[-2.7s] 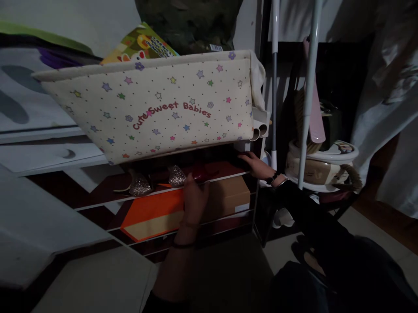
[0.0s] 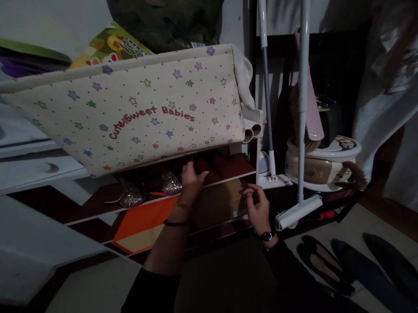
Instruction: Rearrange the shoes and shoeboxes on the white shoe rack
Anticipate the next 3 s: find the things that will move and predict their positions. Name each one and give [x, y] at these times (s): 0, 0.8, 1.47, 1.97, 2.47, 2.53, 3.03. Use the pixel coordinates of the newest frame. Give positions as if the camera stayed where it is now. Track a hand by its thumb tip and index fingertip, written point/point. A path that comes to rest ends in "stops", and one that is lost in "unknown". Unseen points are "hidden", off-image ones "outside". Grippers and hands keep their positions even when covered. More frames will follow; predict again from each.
glittery gold high heel: [129, 196] [128, 194] [122, 193] [122, 188] [133, 183] [130, 184] [140, 183]
glittery gold high heel: [170, 183] [170, 183] [165, 181] [163, 175] [162, 175] [159, 176] [166, 175]
right hand: [249, 193]/[247, 186] [191, 214]/[192, 195] [166, 186]/[173, 179] [157, 171]/[164, 167] [152, 177]/[157, 168] [151, 182]/[158, 167] [168, 195]/[171, 180]

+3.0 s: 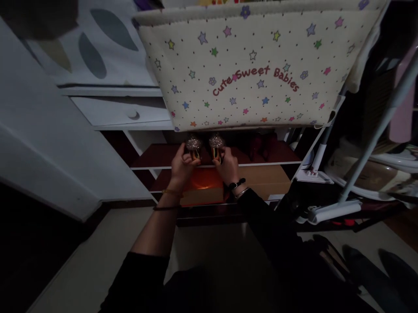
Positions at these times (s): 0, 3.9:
glittery gold high heel: [216, 143] [226, 143]
left hand: [202, 159]/[186, 140] [254, 157]/[238, 139]
right hand: [215, 161]/[220, 149] [262, 153]/[269, 138]

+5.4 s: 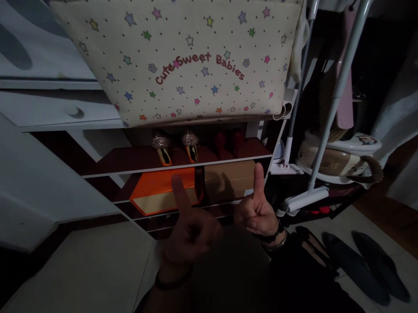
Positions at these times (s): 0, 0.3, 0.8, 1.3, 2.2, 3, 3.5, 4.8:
brown cardboard shoebox: [230, 181] [230, 181] [230, 181] [230, 181] [230, 181] [239, 183] [243, 194] hidden
left hand: [207, 251]/[191, 188] [209, 255]/[196, 196] [209, 256]/[193, 194] [218, 219]/[212, 228] [224, 215]/[218, 224] [224, 216]/[220, 208] [198, 204]/[203, 199] [132, 270]/[138, 260]
right hand: [247, 226]/[248, 169] [247, 229]/[244, 172] [250, 228]/[247, 171] [240, 194]/[249, 210] [232, 201]/[240, 212] [238, 212]/[233, 194] [248, 225]/[239, 219] unknown

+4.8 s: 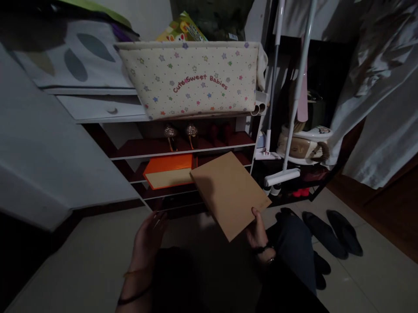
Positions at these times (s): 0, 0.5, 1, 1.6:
brown cardboard shoebox: hidden [236, 183] [225, 174] [224, 163]
left hand: [153, 218]/[155, 213] [162, 215]/[163, 212] [178, 206]/[167, 199] [181, 177]/[185, 166]

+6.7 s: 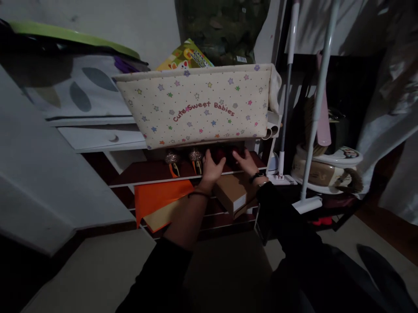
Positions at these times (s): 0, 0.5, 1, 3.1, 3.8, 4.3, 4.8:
dark red high heel: [219, 156] [225, 153] [223, 159] [228, 163] stops
dark red high heel: [238, 153] [248, 156] hidden [252, 159] stops
left hand: [223, 161]/[214, 153] [230, 162]/[237, 156] [226, 169]/[233, 158] [145, 199]/[131, 193] unknown
right hand: [234, 154]/[241, 149] [253, 153]/[249, 155] unknown

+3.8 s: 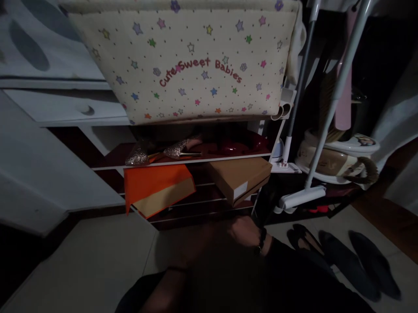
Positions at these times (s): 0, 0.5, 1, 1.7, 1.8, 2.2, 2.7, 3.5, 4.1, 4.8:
brown cardboard shoebox: [240, 177] [240, 177] [240, 177] [240, 177] [240, 177] [240, 177] [240, 177] [240, 177] [238, 178] [235, 185]
right hand: [229, 231]/[232, 233] [235, 242]/[238, 238] [226, 236]/[233, 239] [267, 192]/[254, 223] [268, 190]/[254, 223] [266, 191]/[256, 226] [267, 189]/[256, 225] [272, 191]/[262, 231] [244, 195]/[254, 170] [237, 215]/[226, 203]

